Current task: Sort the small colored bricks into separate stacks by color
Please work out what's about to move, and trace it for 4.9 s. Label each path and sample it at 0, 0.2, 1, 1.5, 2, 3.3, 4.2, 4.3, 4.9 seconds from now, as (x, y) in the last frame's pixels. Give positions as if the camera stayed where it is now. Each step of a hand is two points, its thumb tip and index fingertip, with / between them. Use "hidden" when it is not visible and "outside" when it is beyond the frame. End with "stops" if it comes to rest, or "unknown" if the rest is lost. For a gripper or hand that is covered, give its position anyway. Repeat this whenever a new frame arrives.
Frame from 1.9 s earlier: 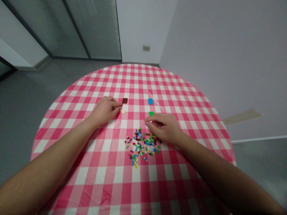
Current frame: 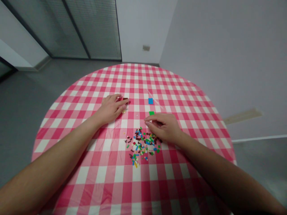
small brown brick: hidden hidden hidden hidden hidden (138, 132) (124, 105) stops
left hand: (125, 105)/(129, 101) (126, 106)/(129, 101) (123, 104)/(121, 105) (124, 105)/(122, 104) (123, 105)/(122, 104) (137, 133)/(139, 136) (121, 104)/(121, 106) (122, 104)/(121, 106) (120, 106)/(123, 107)

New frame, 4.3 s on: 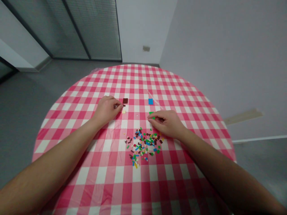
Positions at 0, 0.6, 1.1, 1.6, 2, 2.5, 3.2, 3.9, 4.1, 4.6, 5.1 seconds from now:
tiny dark brown brick: hidden hidden hidden hidden hidden hidden hidden (150, 140) (148, 120) (144, 122) (140, 121)
left hand: (122, 104)/(121, 107) (121, 107)/(123, 108) (121, 108)/(125, 108) (121, 108)/(125, 108) (121, 108)/(124, 109) (121, 111)/(124, 114) (125, 122)/(131, 126) (126, 123)/(131, 127) (127, 123)/(132, 127) (135, 119)/(138, 120) (141, 121)/(141, 121)
right hand: (150, 119)/(147, 120) (150, 119)/(147, 120) (150, 119)/(147, 120) (150, 119)/(147, 120) (153, 119)/(150, 120) (164, 136)/(157, 144) (160, 141)/(158, 143) (159, 140)/(153, 146) (150, 121)/(147, 122) (146, 122)/(144, 120) (141, 121)/(139, 122)

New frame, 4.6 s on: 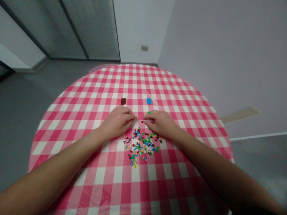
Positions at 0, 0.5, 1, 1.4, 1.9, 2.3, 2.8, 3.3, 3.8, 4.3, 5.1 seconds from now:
tiny dark brown brick: (142, 122) (139, 120) (139, 119) (121, 106) (123, 107) (126, 107) (125, 105) (125, 105) (125, 104) (125, 104) hidden
left hand: (134, 119)/(136, 120) (140, 121)/(139, 121) (137, 118)/(137, 120) (120, 105)/(119, 108) (119, 108)/(122, 108) (122, 108)/(126, 108) (122, 108)/(126, 108) (120, 107)/(126, 107) (120, 107)/(125, 106) (122, 109)/(126, 109) (129, 134)/(128, 141)
right hand: (145, 122)/(142, 120) (140, 121)/(138, 122) (141, 119)/(137, 121) (146, 113)/(143, 115) (147, 113)/(144, 115) (147, 113)/(144, 115) (148, 113)/(144, 115) (148, 114)/(144, 115) (147, 114)/(144, 115) (149, 114)/(145, 116) (150, 144)/(151, 147)

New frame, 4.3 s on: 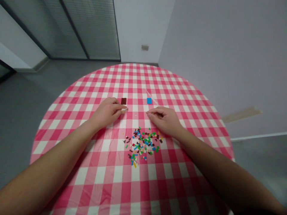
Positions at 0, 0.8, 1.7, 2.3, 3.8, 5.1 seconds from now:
small blue brick: hidden hidden (142, 137) (152, 107) (149, 105) (149, 104)
left hand: (122, 109)/(126, 108) (129, 134)/(128, 140) (129, 133)/(127, 139) (130, 134)/(128, 141) stops
right hand: (149, 114)/(146, 116) (150, 144)/(151, 147) (148, 139)/(147, 142) (154, 108)/(151, 108) (153, 108)/(149, 106) (152, 109)/(149, 107)

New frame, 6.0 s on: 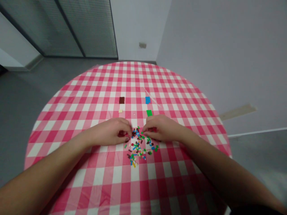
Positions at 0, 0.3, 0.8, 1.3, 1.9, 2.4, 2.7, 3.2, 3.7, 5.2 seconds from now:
tiny blue brick: hidden (137, 133) (135, 134) hidden hidden (137, 127) (137, 126) (138, 125) (137, 124) (136, 122)
left hand: (129, 137)/(130, 143) (131, 140)/(133, 145) (131, 130)/(134, 133) (133, 133)/(133, 136) (133, 127)/(132, 132) (135, 129)/(132, 126) (137, 126)/(131, 122) (138, 125)/(132, 122) (140, 127)/(132, 123) (138, 126)/(134, 123)
right hand: (145, 133)/(143, 136) (143, 135)/(140, 139) (140, 135)/(138, 136) (138, 134)/(139, 135) (144, 123)/(144, 126) (138, 126)/(139, 129) (138, 126)/(139, 129) (137, 124)/(139, 127) (138, 123)/(139, 126) (138, 123)/(136, 125)

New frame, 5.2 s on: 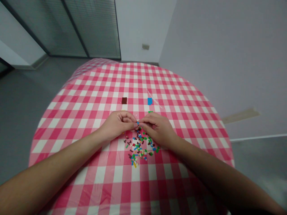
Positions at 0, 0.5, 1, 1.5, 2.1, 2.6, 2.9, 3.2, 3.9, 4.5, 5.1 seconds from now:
tiny blue brick: (138, 123) (139, 124) (153, 110) (154, 108) (154, 107) (153, 107) (152, 106) stops
right hand: (140, 124)/(138, 126) (139, 126)/(137, 125) (154, 111)/(152, 111) (155, 108)/(153, 108) (155, 108)/(154, 109) (153, 107)/(153, 108) stops

